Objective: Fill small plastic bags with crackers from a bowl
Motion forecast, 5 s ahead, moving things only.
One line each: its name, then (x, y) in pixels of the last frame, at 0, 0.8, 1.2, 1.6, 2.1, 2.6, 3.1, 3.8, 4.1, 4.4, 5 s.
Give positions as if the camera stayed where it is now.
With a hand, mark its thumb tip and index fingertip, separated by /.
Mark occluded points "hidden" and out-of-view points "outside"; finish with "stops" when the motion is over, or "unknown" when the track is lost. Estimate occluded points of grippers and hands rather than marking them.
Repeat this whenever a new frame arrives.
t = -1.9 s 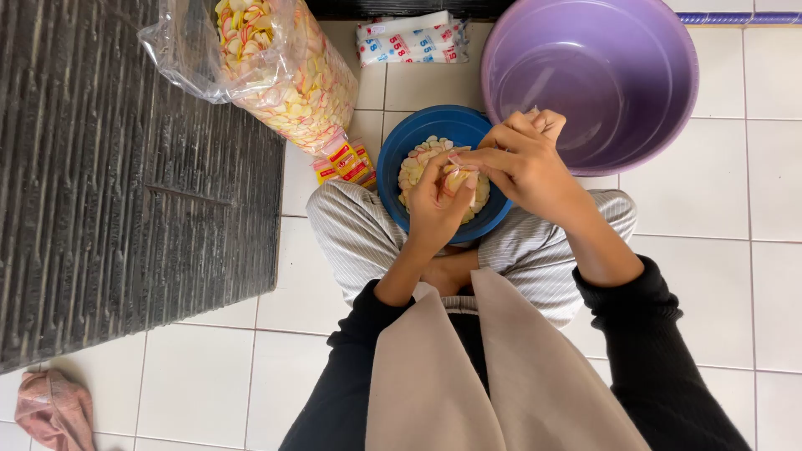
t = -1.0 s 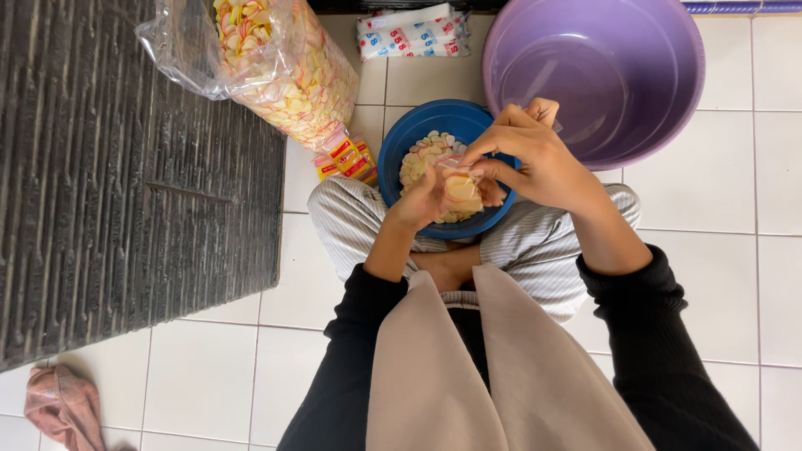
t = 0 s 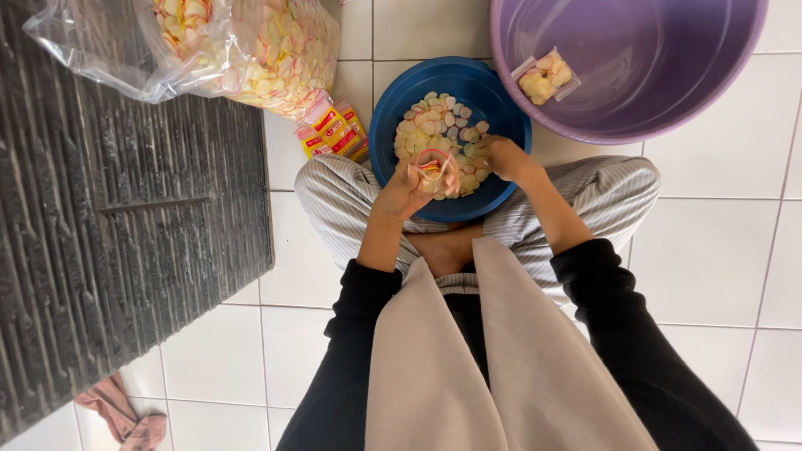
small clear zip bag of crackers: (432, 174) (438, 158) (433, 170) (450, 196) (451, 200) (442, 183) (443, 173) (446, 223) (445, 240) (454, 248) (463, 261)
small handful of pale crackers: hidden (481, 161) (476, 140) (456, 182) (461, 214) (438, 177) hidden hidden hidden hidden hidden
left hand: (411, 164)/(457, 165) (416, 152)/(463, 156) (410, 158)/(456, 159) (425, 176)/(479, 174) (423, 187)/(478, 176) (419, 178)/(466, 174) (423, 168)/(468, 169) (427, 185)/(473, 192) (425, 198)/(477, 199) (454, 240)/(485, 207) (473, 248)/(474, 216)
right hand: (483, 157)/(477, 146) (485, 153)/(487, 154) (480, 140)/(484, 130) (462, 180)/(460, 172) (466, 206)/(460, 206) (477, 159)/(475, 146) (473, 139)/(471, 134) (457, 216)/(456, 224) (460, 251)/(466, 252) (464, 263)/(467, 254) (458, 262)/(456, 260)

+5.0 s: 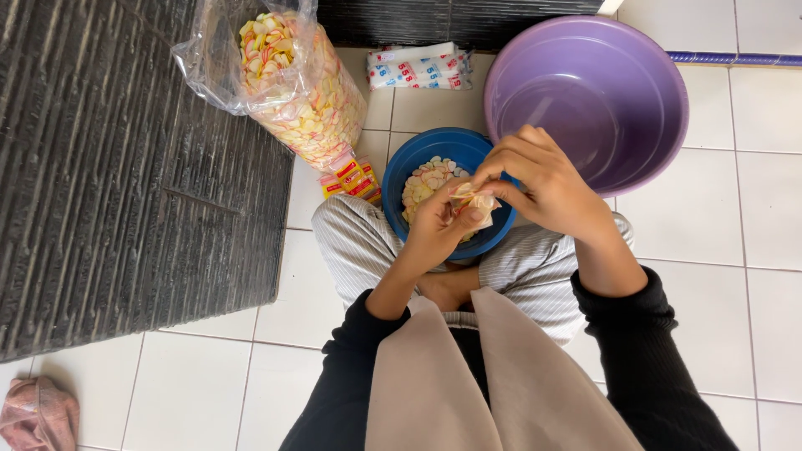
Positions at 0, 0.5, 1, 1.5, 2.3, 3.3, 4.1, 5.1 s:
small clear zip bag of crackers: (471, 207) (467, 202) (466, 201) (466, 203) (463, 204) (471, 201) (475, 194) (466, 189)
left hand: (479, 209)/(479, 186) (474, 207)/(469, 193) (469, 204)/(467, 194) (470, 204)/(466, 170) (466, 208)/(444, 194) (473, 211)/(456, 186) (479, 200)/(471, 175) (474, 193)/(466, 175)
right hand: (470, 187)/(468, 185) (481, 180)/(470, 183) (481, 185)/(460, 175) (480, 185)/(471, 180) (483, 184)/(462, 191) (485, 181)/(492, 181) (501, 181)/(522, 185) (488, 174)/(484, 173)

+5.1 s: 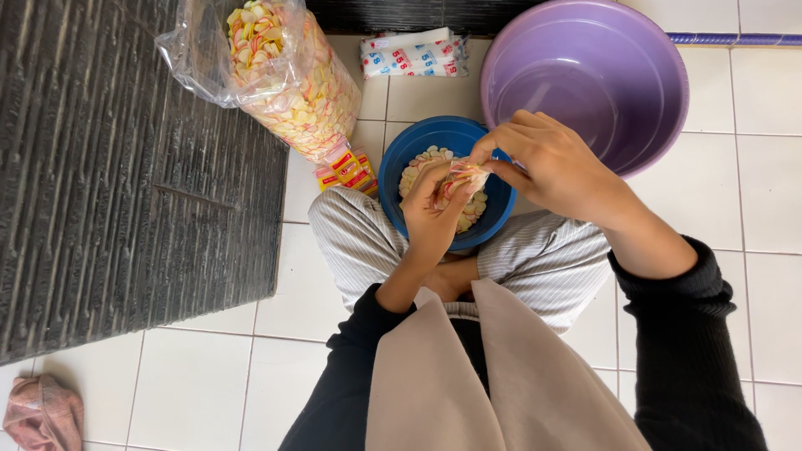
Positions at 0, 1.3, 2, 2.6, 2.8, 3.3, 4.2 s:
small clear zip bag of crackers: (462, 179) (459, 186) (466, 177) (466, 179) (472, 183) (478, 191) (467, 182)
left hand: (471, 182)/(462, 164) (477, 184)/(471, 164) (474, 182)/(458, 157) (476, 180)/(464, 160) (480, 184)/(470, 166) (483, 189)/(478, 172) (462, 171)/(460, 167)
right hand: (484, 163)/(481, 162) (476, 180)/(480, 176) (491, 158)/(494, 163) (498, 158)/(495, 169) (491, 159)/(490, 169) (481, 169)/(480, 176) (488, 166)/(485, 161)

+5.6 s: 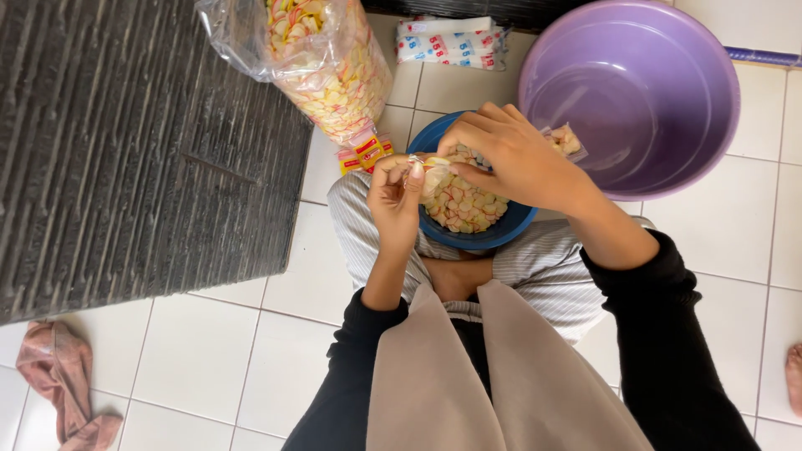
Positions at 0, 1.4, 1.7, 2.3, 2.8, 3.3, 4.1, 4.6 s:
small clear zip bag of crackers: (432, 175) (401, 167) (429, 170) (449, 170) (454, 149) (454, 172) (466, 152) (474, 156)
left hand: (417, 168)/(411, 163) (421, 167)/(417, 154) (447, 178)/(442, 159) (461, 171)/(461, 165) (466, 146)/(470, 137) (441, 145)/(462, 151) (456, 144)/(460, 143) (463, 145)/(466, 140)
right hand: (455, 169)/(456, 159) (415, 135)/(419, 143) (442, 150)/(454, 152) (462, 151)/(461, 154) (476, 112)/(472, 107) (479, 186)/(474, 182) (484, 149)/(488, 142) (495, 144)/(498, 131)

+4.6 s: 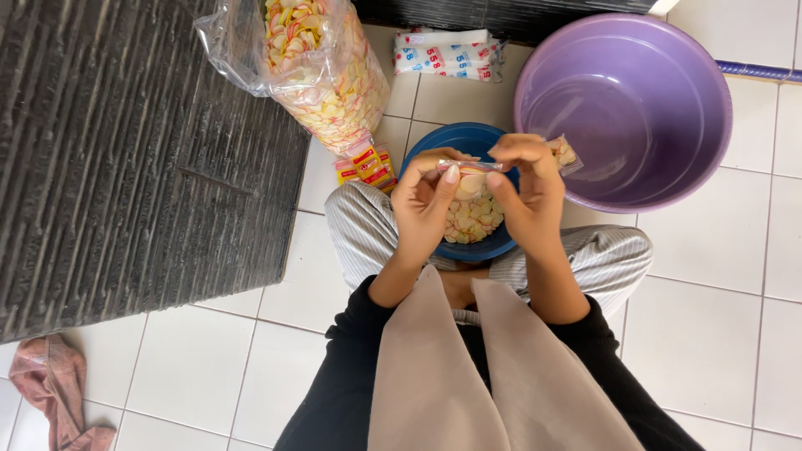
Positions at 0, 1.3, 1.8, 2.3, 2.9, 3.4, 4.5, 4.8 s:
small clear zip bag of crackers: (469, 179) (476, 207) (468, 211) (480, 200) (455, 183) stops
left hand: (458, 169)/(461, 163) (458, 184)/(492, 216) (443, 178)/(494, 218) (496, 203)/(502, 181) (469, 185)/(465, 158) (454, 177)/(454, 168) (449, 168)/(460, 167) (457, 175)/(460, 169)
right hand: (489, 168)/(493, 156) (487, 194)/(488, 181) (469, 193)/(460, 191) (497, 185)/(503, 174) (476, 182)/(486, 175) (468, 163)/(470, 168) (476, 170)/(478, 164) (479, 173)/(475, 153)

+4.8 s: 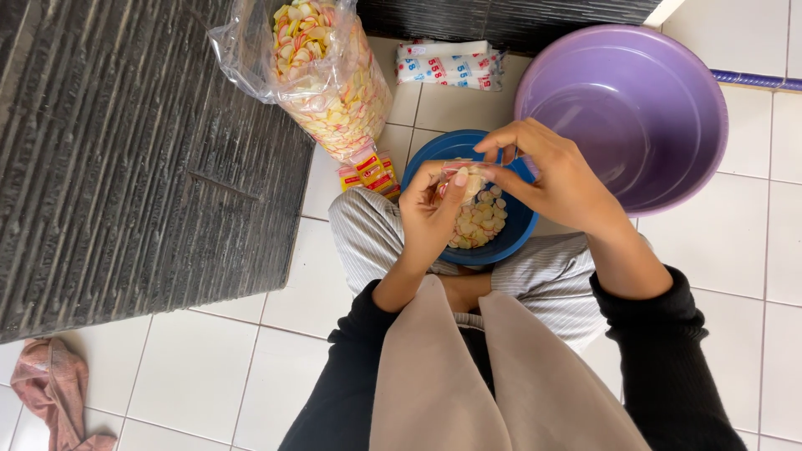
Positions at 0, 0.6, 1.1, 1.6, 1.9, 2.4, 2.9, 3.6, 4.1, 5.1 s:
small clear zip bag of crackers: (465, 182) (464, 180) (468, 182) (468, 187) (472, 187) (484, 190) (478, 193) (501, 177) (560, 157) (545, 154)
left hand: (463, 173)/(465, 168) (444, 169)/(447, 168) (452, 167)/(456, 173) (476, 175)/(477, 174) (482, 181)/(481, 181) (471, 175)/(472, 173) (480, 181)/(482, 186) (498, 151)/(493, 152) (548, 165)/(540, 147) (545, 152)/(533, 149)
right hand: (484, 171)/(480, 152) (477, 174)/(479, 169) (487, 175)/(491, 174) (487, 178)/(491, 177) (494, 176)/(496, 177) (497, 179)/(504, 180) (489, 188)/(495, 187) (495, 201)/(498, 175) (564, 168)/(566, 163) (562, 158)/(560, 156)

